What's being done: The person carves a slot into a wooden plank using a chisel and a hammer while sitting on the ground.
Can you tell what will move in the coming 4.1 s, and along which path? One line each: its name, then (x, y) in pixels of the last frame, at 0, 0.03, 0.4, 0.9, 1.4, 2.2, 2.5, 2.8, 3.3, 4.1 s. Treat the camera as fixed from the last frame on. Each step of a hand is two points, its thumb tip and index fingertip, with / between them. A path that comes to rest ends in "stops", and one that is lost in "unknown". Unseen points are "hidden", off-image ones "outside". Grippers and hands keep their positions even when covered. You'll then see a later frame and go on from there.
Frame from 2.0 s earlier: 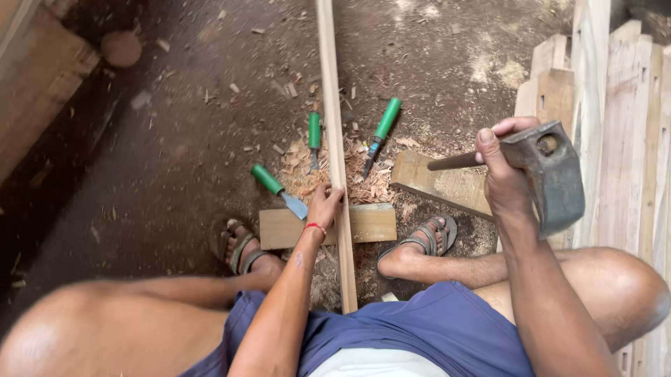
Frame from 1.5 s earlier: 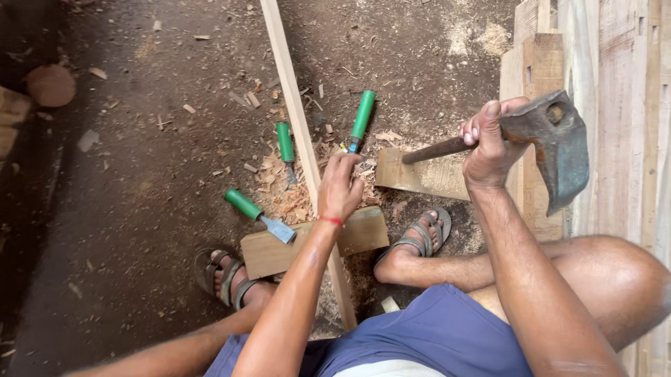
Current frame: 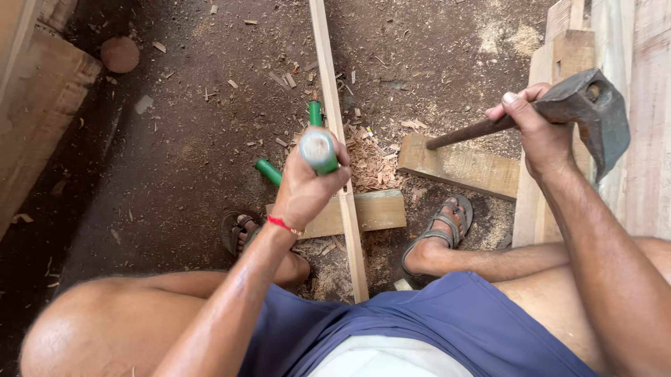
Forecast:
adze-style hammer with dark wooden handle: (554, 108) (552, 109) (548, 110) (550, 103) (536, 103) (519, 105) (519, 107) (518, 108) (515, 110) (513, 119)
narrow chisel with green handle: (323, 157) (321, 164) (324, 173) (320, 169) (302, 156) (316, 167) (316, 166) (323, 170) stops
left hand: (351, 171)/(341, 156) (349, 175)/(338, 160) (349, 189)/(349, 173) (348, 174)/(348, 160) (336, 163)/(327, 151) (352, 180)/(347, 168) (351, 181)/(347, 167) (354, 184)/(352, 170) (353, 186)/(350, 174) (352, 191)/(352, 176)
right hand: (507, 99)/(513, 103) (508, 98)/(513, 102) (508, 97)/(514, 105) (514, 94)/(520, 98) (497, 98)/(506, 100) (478, 98)/(487, 102) (480, 101)/(488, 103) (478, 101)/(487, 104) (476, 103)/(484, 106) (468, 114)/(477, 116)

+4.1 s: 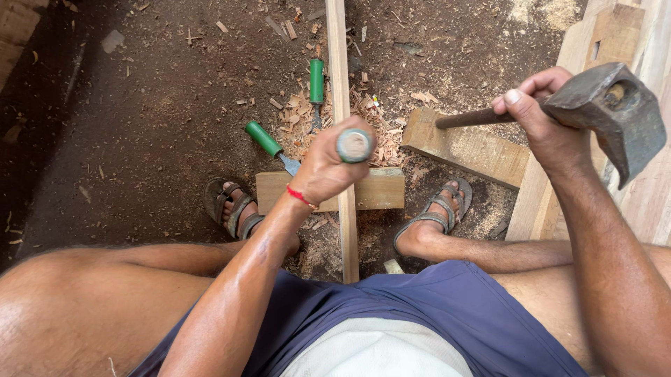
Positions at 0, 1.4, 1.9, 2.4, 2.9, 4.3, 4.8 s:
adze-style hammer with dark wooden handle: (564, 107) (454, 152) (447, 158) (513, 182) (627, 169) (574, 110) (580, 108)
narrow chisel with green handle: (352, 151) (359, 163) (357, 164) (369, 166) (364, 166) (354, 130) (357, 134)
left hand: (367, 167)/(370, 151) (379, 179)/(392, 148) (374, 182)/(382, 164) (380, 185)/(389, 157) (389, 186)/(381, 173) (396, 138)/(376, 134) (393, 141)/(377, 135)
right hand: (512, 94)/(521, 97) (429, 160)/(416, 139) (429, 166)/(423, 145) (458, 183)/(473, 161) (442, 173)/(445, 153) (520, 94)/(536, 90) (528, 94)/(544, 88)

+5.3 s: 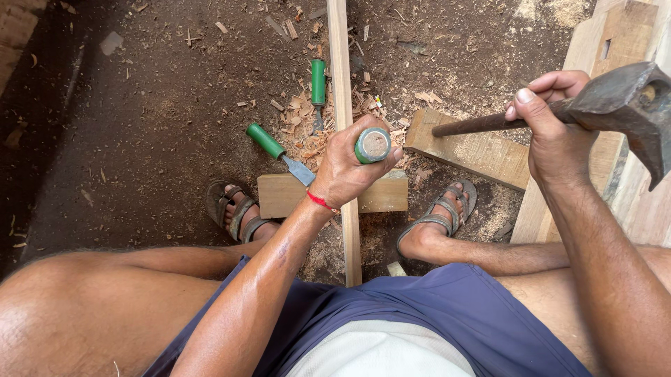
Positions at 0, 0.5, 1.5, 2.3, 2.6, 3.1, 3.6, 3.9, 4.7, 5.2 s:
adze-style hammer with dark wooden handle: (582, 108) (542, 121) (480, 174) (570, 199) (482, 159) (496, 185) (467, 185) (530, 127) (549, 105) (557, 102)
narrow chisel with green handle: (367, 151) (356, 152) (363, 161) (368, 164) (363, 166) (366, 168) (358, 167) (352, 143) (354, 127) (378, 151)
left hand: (401, 153)/(385, 143) (391, 156)/(375, 149) (397, 177)/(392, 149) (395, 174)/(386, 156) (395, 186)/(389, 161) (396, 183)/(389, 160) (379, 177)/(372, 164) (395, 161)/(373, 153) (392, 138)/(378, 120) (398, 171)/(403, 143)
right hand: (523, 96)/(540, 89) (473, 112)/(486, 107) (435, 180)/(439, 158) (461, 169)/(476, 153) (422, 169)/(432, 158) (418, 171)/(430, 163) (427, 161)/(440, 159) (470, 116)/(488, 121) (515, 93)/(531, 104) (521, 85)/(538, 94)

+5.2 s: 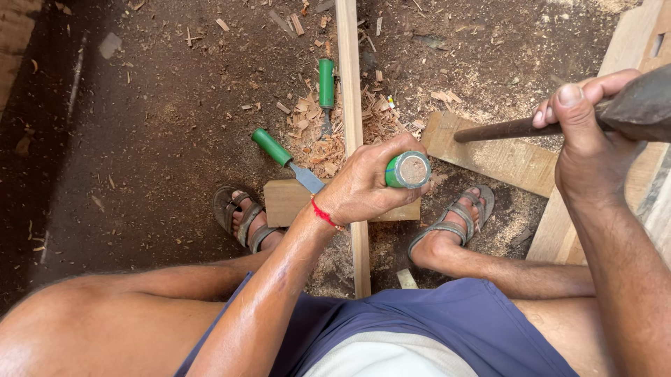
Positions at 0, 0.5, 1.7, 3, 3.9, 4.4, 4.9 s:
adze-style hammer with dark wooden handle: (610, 117) (612, 120) (521, 215) (611, 100) (609, 69) (606, 74) (597, 79)
narrow chisel with green handle: (396, 174) (401, 180) (392, 186) (386, 192) (312, 169) stops
left hand: (418, 196)/(424, 166) (415, 202)/(428, 171) (405, 205)/(418, 177) (423, 191)/(405, 188) (317, 162)/(295, 157) stops
right hand: (566, 96)/(586, 105) (563, 97)/(582, 109) (437, 206)/(448, 188) (550, 77)/(571, 85) (549, 63)/(572, 62) (544, 65)/(565, 66) (531, 72)/(556, 72)

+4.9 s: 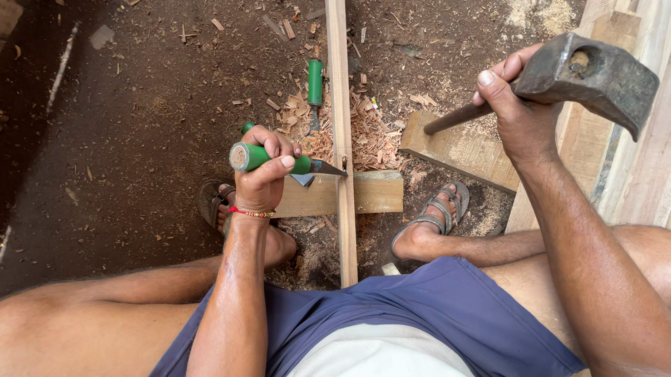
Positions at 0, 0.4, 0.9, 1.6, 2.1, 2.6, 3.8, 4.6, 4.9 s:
adze-style hammer with dark wooden handle: (541, 82) (537, 83) (329, 117) (358, 160) (412, 178) (440, 206) (509, 179) (547, 105) (543, 116)
narrow chisel with green handle: (287, 162) (288, 162) (269, 175) hidden hidden hidden (343, 162) (306, 176) (334, 139)
left hand: (289, 161)/(271, 154) (292, 161)/(274, 154) (306, 168)/(295, 154) (328, 173)/(314, 147) (346, 171)/(330, 144) (366, 179)/(358, 158) (379, 164)/(360, 163) (350, 167)/(321, 162) (345, 162)/(347, 112)
right hand: (486, 76)/(507, 76) (474, 79)/(488, 77) (336, 150)/(329, 135) (339, 157)/(318, 127) (388, 173)/(387, 173) (395, 184)/(398, 184) (432, 140)/(450, 137) (482, 101)/(500, 109) (479, 107)/(494, 111)

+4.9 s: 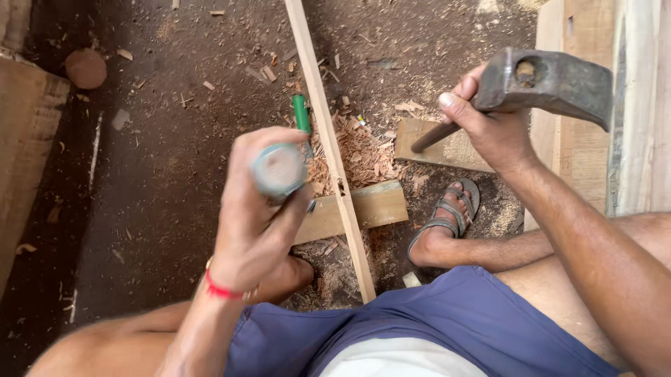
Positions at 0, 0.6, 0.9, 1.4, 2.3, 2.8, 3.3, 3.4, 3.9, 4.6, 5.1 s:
adze-style hammer with dark wooden handle: (508, 92) (494, 97) (491, 90) (475, 96) (464, 98) (472, 107) (460, 133) (470, 137) (445, 230) (432, 197) (424, 183)
narrow chisel with green handle: (285, 176) (353, 246) (359, 232) (357, 225) (355, 222) (358, 227) (352, 221) (353, 219) (355, 215) (345, 202) (342, 201)
left hand: (306, 191)/(286, 152) (372, 254)/(368, 243) (385, 262)/(381, 245) (385, 260)/(380, 241) (382, 255)/(377, 235) (383, 259)/(379, 241) (378, 252)/(373, 233) (379, 249)/(375, 231) (384, 238)/(379, 217) (368, 219)/(375, 191) (368, 219)/(377, 192)
right hand: (443, 98)/(458, 98) (431, 103)/(448, 98) (425, 104)/(443, 96) (410, 115)/(426, 103) (404, 119)/(416, 108) (404, 132)/(415, 124) (407, 154)/(409, 143) (410, 160)/(412, 145) (418, 230)/(409, 207) (397, 211)/(393, 188) (402, 190)/(398, 179)

